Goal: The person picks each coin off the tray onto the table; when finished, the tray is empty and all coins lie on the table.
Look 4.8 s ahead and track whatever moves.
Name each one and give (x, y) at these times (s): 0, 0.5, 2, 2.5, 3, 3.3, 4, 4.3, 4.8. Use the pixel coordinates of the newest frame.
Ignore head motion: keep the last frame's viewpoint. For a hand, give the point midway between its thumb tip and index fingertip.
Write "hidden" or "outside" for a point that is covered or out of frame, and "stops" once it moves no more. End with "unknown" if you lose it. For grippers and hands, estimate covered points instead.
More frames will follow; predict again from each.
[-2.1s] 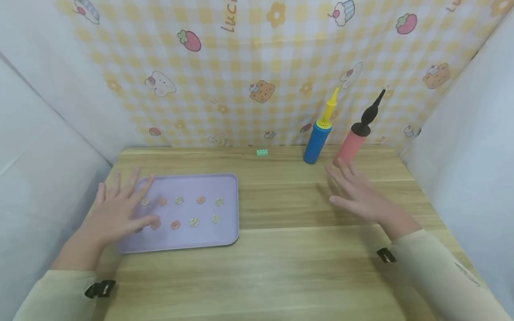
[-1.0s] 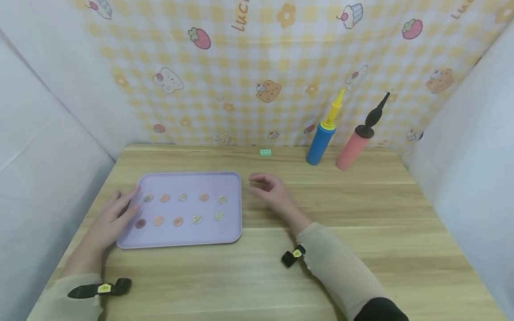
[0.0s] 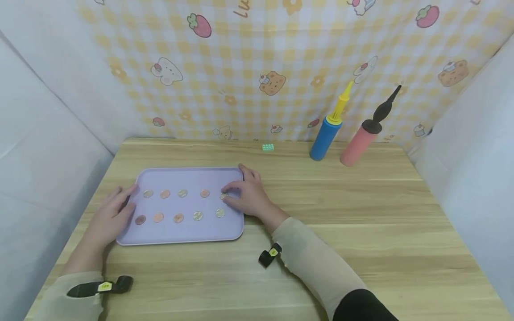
silver coin: (224, 196) (226, 197) (223, 198) (229, 187) (246, 179) (254, 178) (261, 179) stops
right hand: (220, 197) (221, 199) (218, 201) (224, 187) (239, 180) (248, 178) (257, 179) stops

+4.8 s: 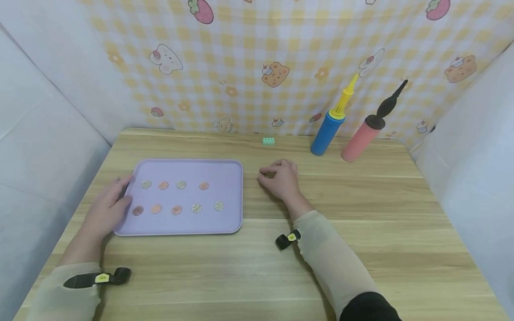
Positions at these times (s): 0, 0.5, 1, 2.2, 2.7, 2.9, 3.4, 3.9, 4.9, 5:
right hand: (256, 174) (256, 173) (242, 180) (213, 213) (214, 211) (215, 213) (217, 215) (214, 218) (214, 211) (214, 212)

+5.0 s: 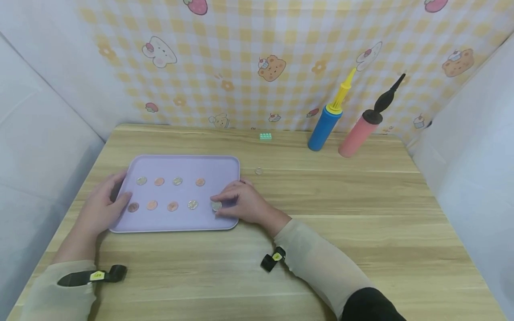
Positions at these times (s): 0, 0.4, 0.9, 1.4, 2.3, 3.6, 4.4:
silver coin: (216, 206) (223, 208) (244, 205) (266, 196) (261, 199) stops
right hand: (210, 209) (216, 214) (237, 210) (259, 200) (255, 202) (248, 193) (207, 196)

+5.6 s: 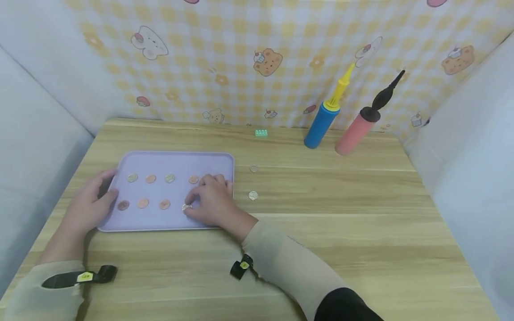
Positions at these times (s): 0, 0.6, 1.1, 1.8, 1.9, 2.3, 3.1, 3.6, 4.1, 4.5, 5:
silver coin: (186, 207) (185, 210) (184, 211) (182, 212) (182, 212) (183, 208) (180, 218) (182, 214) (194, 205) (216, 197) (246, 184)
right hand: (181, 209) (180, 213) (179, 214) (173, 217) (173, 217) (173, 212) (171, 227) (173, 221) (184, 210) (207, 201) (238, 187)

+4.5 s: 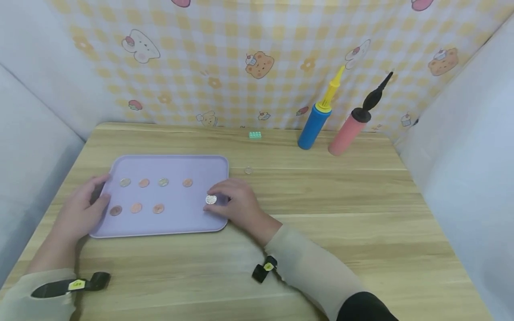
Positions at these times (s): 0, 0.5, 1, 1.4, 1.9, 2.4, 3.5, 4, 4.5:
silver coin: (210, 200) (240, 186) (272, 171) (275, 171) (276, 171) (275, 171) hidden (276, 169) (276, 169)
right hand: (202, 203) (232, 189) (263, 173) (270, 171) (270, 172) (270, 170) (261, 164) (209, 173) (180, 183)

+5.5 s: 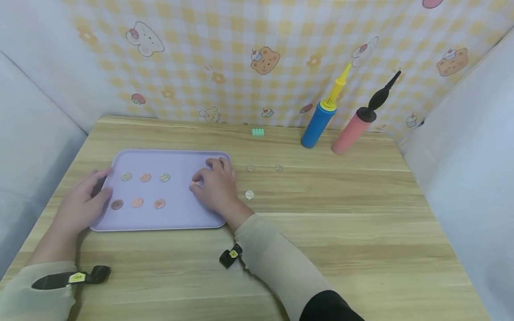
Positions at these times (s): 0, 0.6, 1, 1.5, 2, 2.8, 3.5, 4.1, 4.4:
copper coin: (194, 182) (189, 184) (192, 181) (191, 180) (192, 180) (214, 185) (258, 185) (278, 189) (281, 191)
right hand: (188, 183) (182, 185) (185, 179) (182, 181) (184, 180) (206, 187) (250, 188) (271, 192) (274, 193)

